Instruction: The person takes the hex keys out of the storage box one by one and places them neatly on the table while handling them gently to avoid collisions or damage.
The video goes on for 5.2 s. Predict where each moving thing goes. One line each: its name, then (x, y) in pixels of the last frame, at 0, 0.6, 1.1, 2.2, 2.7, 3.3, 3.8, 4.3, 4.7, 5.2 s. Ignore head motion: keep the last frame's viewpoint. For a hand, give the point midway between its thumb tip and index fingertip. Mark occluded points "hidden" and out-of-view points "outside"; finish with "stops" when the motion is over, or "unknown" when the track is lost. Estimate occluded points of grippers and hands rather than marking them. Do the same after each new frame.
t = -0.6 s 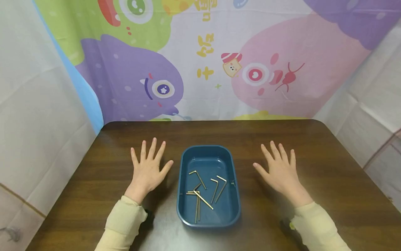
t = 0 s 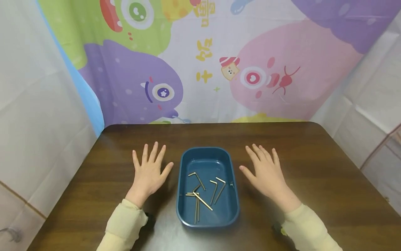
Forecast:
gold hex key: (201, 199) (201, 199) (201, 199) (199, 195) (201, 191) (204, 182) (212, 168) (226, 165) (236, 162) (242, 162)
left hand: (169, 153) (174, 168) (181, 174) stops
right hand: (239, 155) (207, 177) (197, 192) (201, 192) (202, 189) (206, 181) (216, 172) (227, 170) (234, 167) (240, 163)

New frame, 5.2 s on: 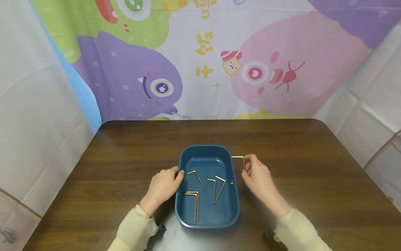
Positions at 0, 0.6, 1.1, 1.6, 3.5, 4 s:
gold hex key: (243, 161) (244, 165) (242, 170) (242, 172) stops
right hand: (241, 162) (242, 165) (240, 169) (239, 171) stops

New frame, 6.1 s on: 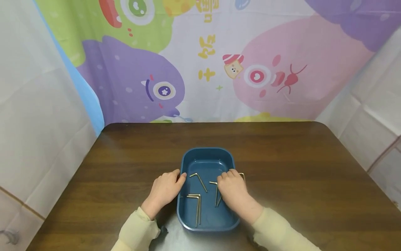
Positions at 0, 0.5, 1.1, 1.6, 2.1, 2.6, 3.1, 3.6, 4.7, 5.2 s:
gold hex key: (220, 200) (220, 200) (227, 210) (224, 208) (223, 202) (219, 202) (219, 190) (223, 183) (252, 177) (255, 181)
right hand: (221, 179) (220, 180) (220, 181) (219, 183) (218, 185) (217, 187) (214, 185) (218, 177) (242, 162) (244, 167)

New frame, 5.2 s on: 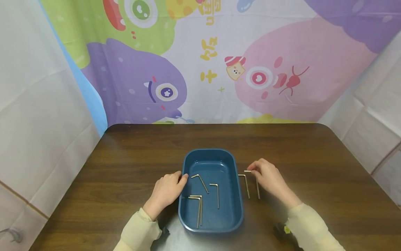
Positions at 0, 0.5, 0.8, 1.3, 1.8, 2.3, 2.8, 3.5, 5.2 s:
gold hex key: (218, 194) (218, 194) (218, 194) (218, 194) (218, 194) (218, 194) (218, 194) (218, 194) (210, 187)
right hand: (246, 168) (247, 170) (248, 171) (248, 172) (248, 172) (247, 169) (230, 165) (208, 181) (212, 187)

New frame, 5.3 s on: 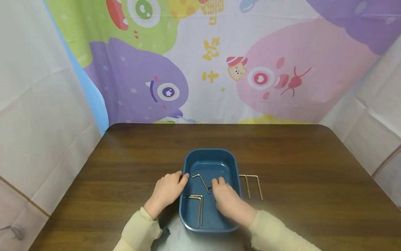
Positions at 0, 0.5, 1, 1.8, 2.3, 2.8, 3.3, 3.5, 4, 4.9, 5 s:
gold hex key: (212, 188) (212, 190) (211, 188) (211, 181) (220, 174) (227, 170) (234, 167) (238, 167) (245, 166) (263, 171) (264, 172)
right hand: (213, 187) (215, 189) (214, 188) (214, 182) (222, 177) (228, 173) (234, 171) (237, 170) (243, 169) (260, 173) (261, 175)

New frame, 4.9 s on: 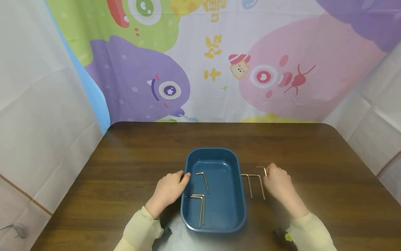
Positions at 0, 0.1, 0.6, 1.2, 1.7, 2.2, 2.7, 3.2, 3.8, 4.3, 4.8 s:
gold hex key: (265, 171) (267, 172) (271, 180) (271, 180) (271, 181) stops
right hand: (262, 173) (264, 175) (268, 180) (268, 180) (268, 180) (267, 180) (264, 177) (244, 166) (218, 170) (204, 182) (202, 185)

